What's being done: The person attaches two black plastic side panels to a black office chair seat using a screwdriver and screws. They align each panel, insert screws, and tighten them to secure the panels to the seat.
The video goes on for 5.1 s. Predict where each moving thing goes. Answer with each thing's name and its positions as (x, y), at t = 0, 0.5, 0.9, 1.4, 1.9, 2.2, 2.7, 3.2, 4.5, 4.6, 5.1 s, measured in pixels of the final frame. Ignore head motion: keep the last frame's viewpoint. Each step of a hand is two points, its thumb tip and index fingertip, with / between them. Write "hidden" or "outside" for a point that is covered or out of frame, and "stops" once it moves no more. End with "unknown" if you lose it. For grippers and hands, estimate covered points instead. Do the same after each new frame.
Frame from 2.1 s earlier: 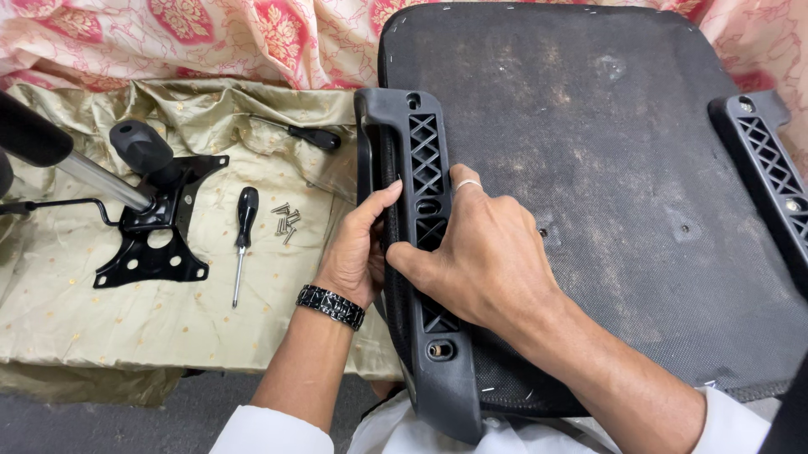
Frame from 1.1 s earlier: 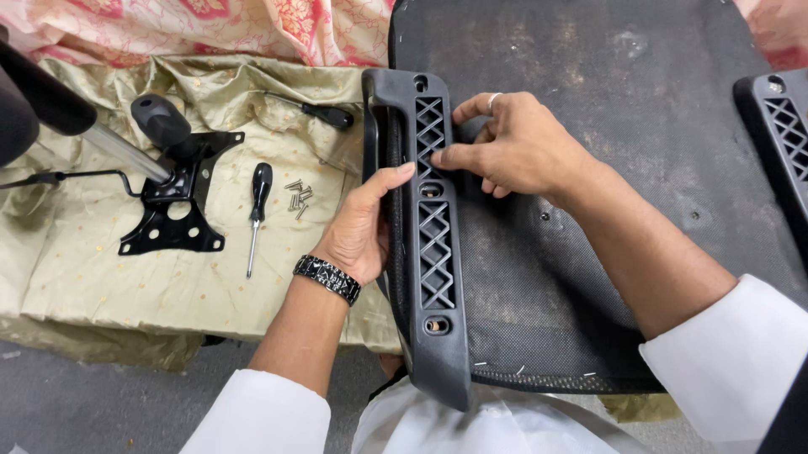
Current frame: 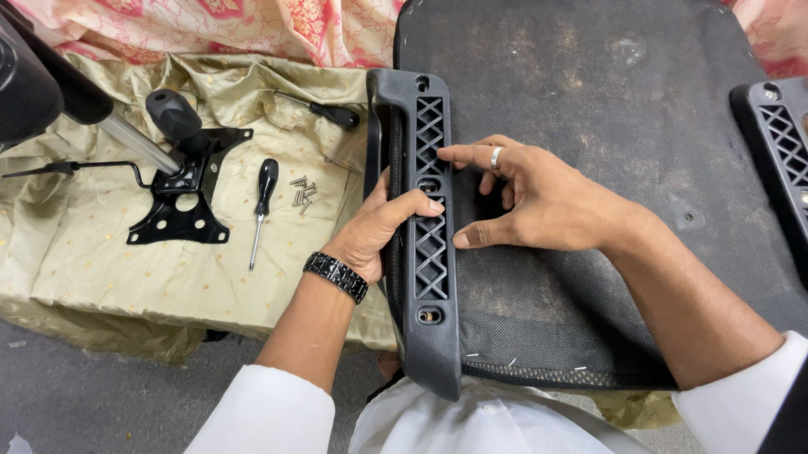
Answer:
right hand: (459, 249)/(439, 152) (459, 250)/(436, 150) (465, 203)/(450, 130) (452, 144)/(453, 121) (448, 143)/(445, 115) (449, 145)/(446, 115) (448, 144)/(451, 116) (447, 144)/(453, 115) (495, 111)/(486, 75) (486, 109)/(482, 74) (436, 146)/(436, 106)

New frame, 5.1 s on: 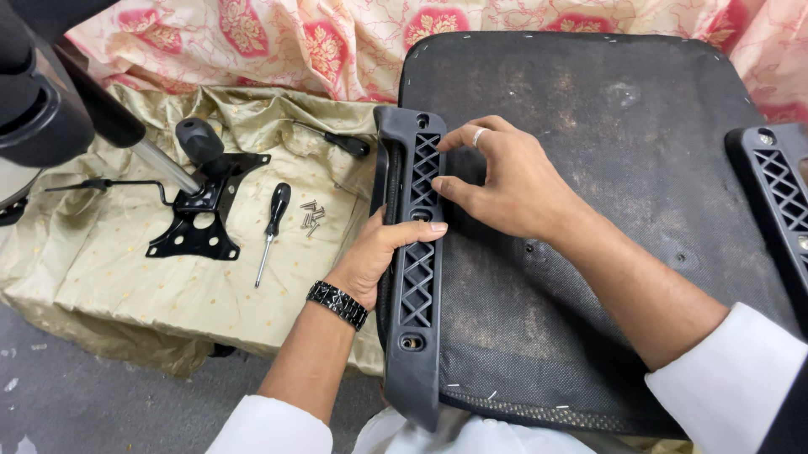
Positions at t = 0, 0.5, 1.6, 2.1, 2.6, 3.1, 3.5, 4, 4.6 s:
black plastic armrest side panel: (418, 246) (438, 250) (476, 248) (452, 239) (434, 233) stops
silver screw: hidden hidden hidden (337, 150) (465, 165) (433, 202) (440, 199) (438, 202) (434, 200)
left hand: (437, 229)/(430, 212) (451, 231)/(432, 202) (487, 234)/(482, 214) (461, 220)/(448, 209) (450, 217)/(451, 203) (451, 219)/(455, 204) (453, 217)/(455, 206) (455, 223)/(451, 203) (453, 222)/(445, 204)
right hand: (442, 186)/(445, 149) (353, 219)/(344, 194) (334, 230)/(332, 221) (347, 146)/(343, 139) (453, 179)/(454, 165) (443, 202)/(433, 185) (456, 199)/(433, 179) (443, 202)/(437, 186) (442, 201)/(428, 186)

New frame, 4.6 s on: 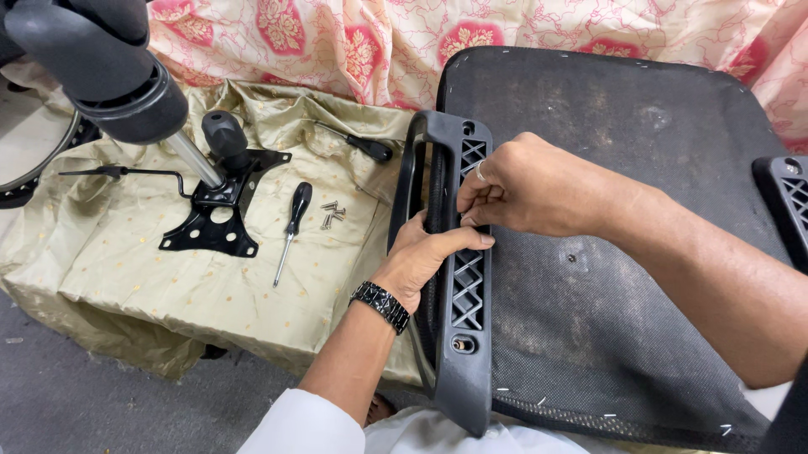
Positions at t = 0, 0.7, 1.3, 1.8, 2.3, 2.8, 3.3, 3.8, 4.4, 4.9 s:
right hand: (475, 218)/(460, 202) (476, 220)/(461, 205) (453, 218)/(481, 216) (460, 220)/(475, 208) (462, 222)/(484, 207) (451, 219)/(482, 214) (449, 211)/(480, 214) (452, 215)/(488, 214) (460, 218)/(487, 217) (468, 223)/(458, 197)

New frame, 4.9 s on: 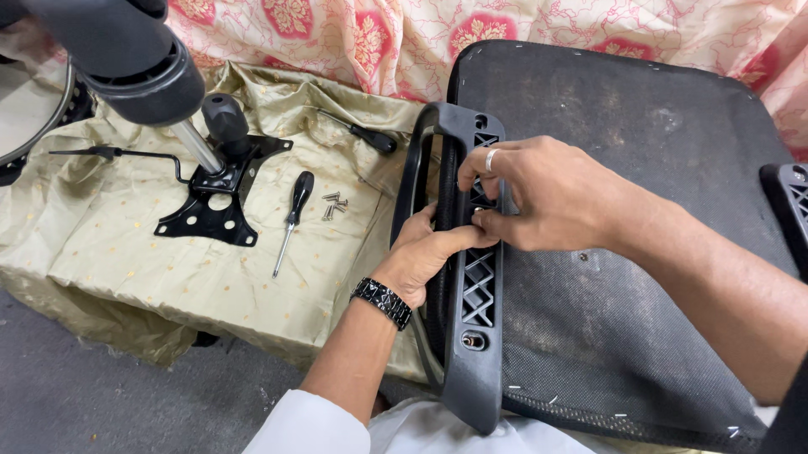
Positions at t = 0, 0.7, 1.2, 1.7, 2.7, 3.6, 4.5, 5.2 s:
left hand: (485, 234)/(484, 215) (483, 234)/(479, 214) (481, 234)/(480, 216) (478, 235)/(476, 213) (483, 233)/(476, 210) (485, 236)/(478, 223) (486, 230)/(477, 215) (383, 182)/(401, 211)
right hand: (481, 218)/(471, 191) (460, 210)/(478, 199) (486, 221)/(485, 203) (457, 210)/(488, 214) (444, 203)/(441, 187) (473, 117)/(473, 127) (502, 159)/(503, 142) (512, 164)/(515, 134)

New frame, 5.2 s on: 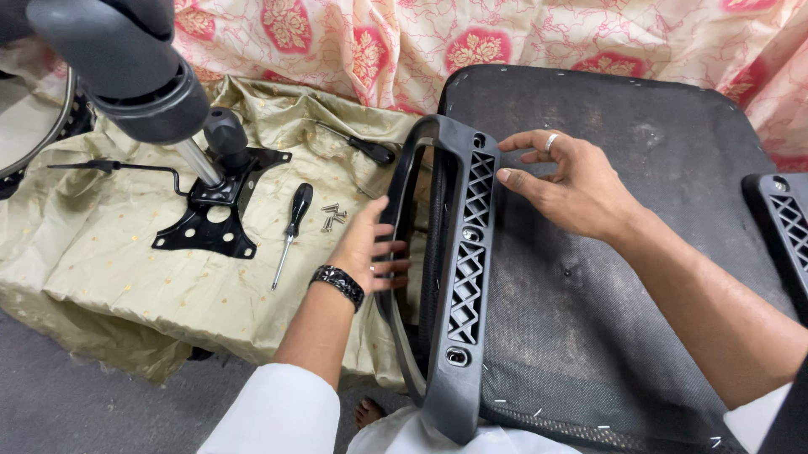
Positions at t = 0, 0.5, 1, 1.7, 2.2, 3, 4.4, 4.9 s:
black plastic armrest side panel: (465, 256) (467, 266) (453, 262) (451, 267) (455, 264) (451, 245) stops
silver screw: (468, 235) (468, 235) (461, 227) (458, 225) (465, 224) (457, 218) stops
left hand: (376, 194)/(394, 221) (481, 253)/(477, 235) (465, 247)/(469, 228) (481, 257)/(436, 167) (485, 250)/(439, 166) (416, 213)/(448, 229) (414, 298)/(442, 239) (417, 299)/(443, 240)
right hand: (501, 177)/(503, 147) (477, 184)/(473, 162) (472, 235)/(456, 217) (468, 232)/(471, 217) (485, 230)/(466, 216) (448, 179)/(471, 128) (445, 177)/(473, 122) (444, 180)/(490, 117)

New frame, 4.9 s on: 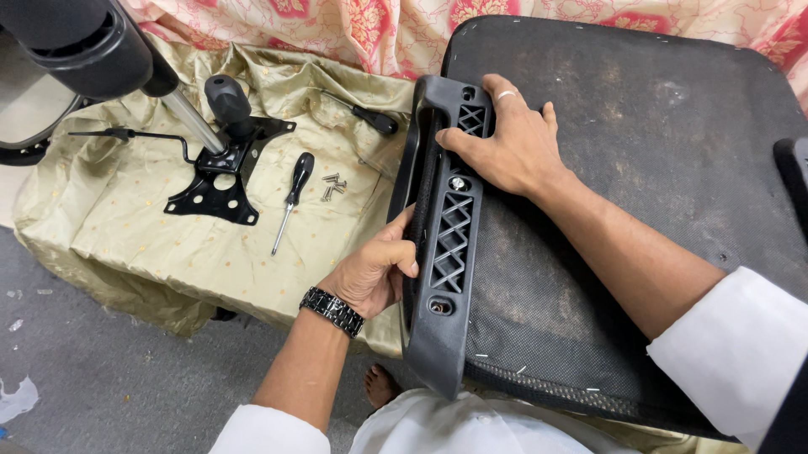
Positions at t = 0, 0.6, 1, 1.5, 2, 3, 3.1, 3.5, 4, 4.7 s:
black plastic armrest side panel: (451, 212) (451, 224) (455, 204) (454, 227) (454, 226) (497, 271) (499, 275) (512, 298) (473, 242) (458, 228)
black-handled screwdriver with silver shaft: (292, 198) (292, 198) (292, 198) (292, 198) (292, 198) (287, 205) (283, 208) (289, 205) (321, 189) (548, 41)
left hand: (411, 262)/(443, 205) (468, 212)/(466, 225) (471, 217)/(468, 219) (469, 212)/(469, 214) (471, 210)/(466, 218) (492, 214)/(482, 216) (489, 221)/(486, 223) (511, 234)/(496, 241) (483, 220)/(469, 235) (476, 214)/(478, 217)
right hand: (445, 142)/(497, 75) (443, 140)/(486, 82) (442, 135)/(490, 72) (463, 186)/(452, 168) (468, 181)/(460, 165) (300, 210)/(303, 182) (286, 211)/(290, 180) (282, 205)/(296, 198) (312, 184)/(308, 137) (572, 22)/outside

